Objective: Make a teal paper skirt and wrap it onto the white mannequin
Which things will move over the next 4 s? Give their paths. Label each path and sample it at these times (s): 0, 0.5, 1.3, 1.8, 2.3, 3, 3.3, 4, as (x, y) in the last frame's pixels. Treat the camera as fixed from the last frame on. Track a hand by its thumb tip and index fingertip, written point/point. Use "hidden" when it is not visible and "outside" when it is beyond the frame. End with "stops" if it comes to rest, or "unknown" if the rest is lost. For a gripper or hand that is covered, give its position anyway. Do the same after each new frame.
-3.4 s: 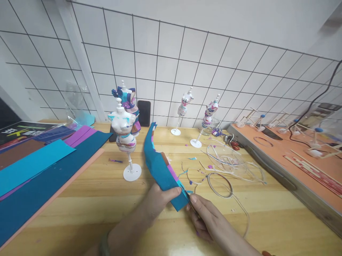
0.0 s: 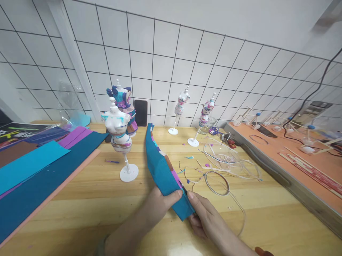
teal paper strip with multicolored edge: (164, 176) (164, 176) (164, 177) (165, 177) (165, 179) (166, 180) (166, 181) (168, 183)
left hand: (183, 190)/(183, 183) (180, 185)/(179, 181) (182, 187)/(180, 177) (181, 185)/(179, 175) (181, 185)/(178, 177) (183, 187)/(179, 174) (183, 186)/(180, 178) (183, 186)/(180, 181)
right hand: (187, 192)/(191, 211) (186, 192)/(190, 211) (187, 191)/(188, 208) (187, 192)/(188, 210) (186, 192)/(184, 211) (186, 192)/(185, 212) (186, 191)/(185, 210) (187, 190)/(175, 199)

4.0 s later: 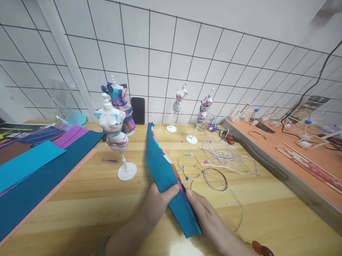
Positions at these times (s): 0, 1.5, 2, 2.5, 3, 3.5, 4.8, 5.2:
left hand: (181, 183)/(179, 179) (181, 182)/(179, 176) (176, 177)/(175, 173) (181, 182)/(179, 178) (181, 182)/(179, 176) (183, 182)/(179, 174) (179, 180)/(175, 171) (180, 180)/(175, 172)
right hand: (185, 188)/(174, 197) (185, 187)/(174, 196) (185, 189)/(179, 206) (185, 188)/(173, 190) (187, 186)/(173, 189) (186, 186)/(173, 190) (186, 190)/(179, 206) (186, 189)/(177, 203)

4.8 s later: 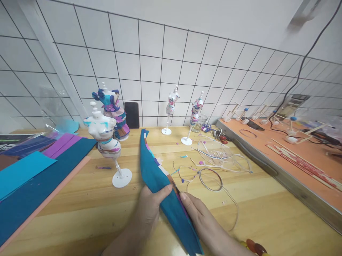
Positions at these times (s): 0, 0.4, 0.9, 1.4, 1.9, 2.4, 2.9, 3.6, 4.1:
teal paper strip with multicolored edge: (164, 187) (164, 187) (165, 196) (169, 203) (170, 206) stops
left hand: (174, 183)/(170, 175) (174, 183)/(170, 175) (170, 177)/(170, 173) (172, 184)/(169, 177) (175, 188)/(171, 181) (175, 185)/(173, 181) (173, 185)/(173, 181) (175, 184)/(173, 175) (176, 185)/(175, 179)
right hand: (180, 193)/(175, 210) (180, 192)/(173, 207) (179, 194)/(180, 214) (180, 193)/(179, 213) (180, 192)/(170, 199) (180, 192)/(170, 203) (180, 192)/(176, 209) (181, 192)/(171, 206) (180, 193)/(171, 205)

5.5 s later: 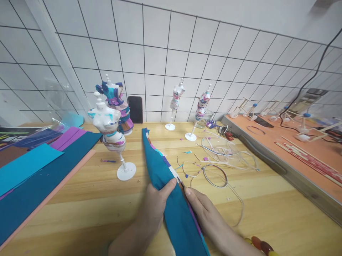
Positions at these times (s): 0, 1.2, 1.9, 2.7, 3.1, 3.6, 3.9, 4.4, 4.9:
teal paper strip with multicolored edge: (173, 198) (175, 202) (176, 202) (168, 195) (164, 193) (168, 196) (169, 198) (170, 197) (174, 190)
small black thread snips: (184, 190) (187, 193) (186, 191) (183, 191) (182, 191) (182, 191) (184, 192) (190, 197) (200, 178)
left hand: (176, 177)/(176, 171) (182, 183)/(180, 180) (183, 183)/(180, 181) (172, 173)/(176, 171) (168, 169)/(173, 169) (174, 178)/(178, 174) (177, 174)/(176, 171) (173, 172)/(171, 169) (169, 172)/(164, 163)
right hand: (185, 188)/(181, 206) (187, 187)/(188, 209) (186, 186)/(175, 197) (185, 189)/(188, 210) (183, 193)/(187, 211) (184, 189)/(186, 209) (184, 188)/(184, 207) (187, 185)/(186, 203) (203, 169)/(202, 184)

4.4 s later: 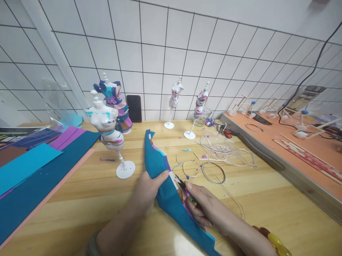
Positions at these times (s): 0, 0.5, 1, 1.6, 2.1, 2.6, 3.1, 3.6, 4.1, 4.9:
teal paper strip with multicolored edge: (168, 194) (173, 187) (170, 190) (173, 199) (171, 199) (165, 197) (165, 198) (169, 194) (169, 195) (171, 198)
small black thread snips: (188, 193) (198, 175) (201, 178) (213, 163) (195, 183) (196, 192) (199, 197) (188, 187) stops
left hand: (172, 169)/(170, 167) (167, 170)/(163, 161) (163, 165)/(156, 154) (164, 168)/(159, 160) (164, 168)/(162, 161) (155, 162)/(153, 157) (157, 163)/(154, 158) (171, 169)/(169, 164) (169, 168)/(170, 163) (171, 170)/(170, 165)
right hand: (185, 182)/(184, 199) (200, 166)/(200, 181) (202, 174)/(201, 186) (203, 169)/(210, 175) (183, 205)/(193, 195) (192, 224)/(198, 208) (196, 227)/(201, 212) (191, 188)/(186, 201) (194, 184)/(188, 201) (190, 189)/(183, 203)

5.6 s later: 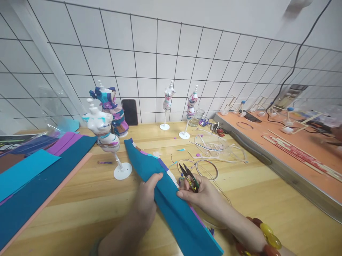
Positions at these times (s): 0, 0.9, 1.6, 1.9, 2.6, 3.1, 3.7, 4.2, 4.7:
small black thread snips: (190, 178) (188, 181) (181, 186) (183, 192) (184, 196) (184, 195) (183, 193) (181, 189) (179, 187)
left hand: (166, 172)/(170, 171) (167, 168)/(165, 163) (165, 166)/(163, 160) (169, 170)/(168, 166) (175, 175)/(173, 171) (174, 176)/(172, 170) (175, 176)/(172, 169) (175, 177)/(173, 171) (171, 172)/(171, 166)
right hand: (176, 193)/(189, 192) (176, 190)/(186, 192) (183, 181)/(180, 197) (182, 182)/(181, 202) (184, 183)/(185, 207) (183, 182)/(184, 207) (182, 182)/(183, 205) (181, 183)/(182, 203) (181, 184)/(184, 205)

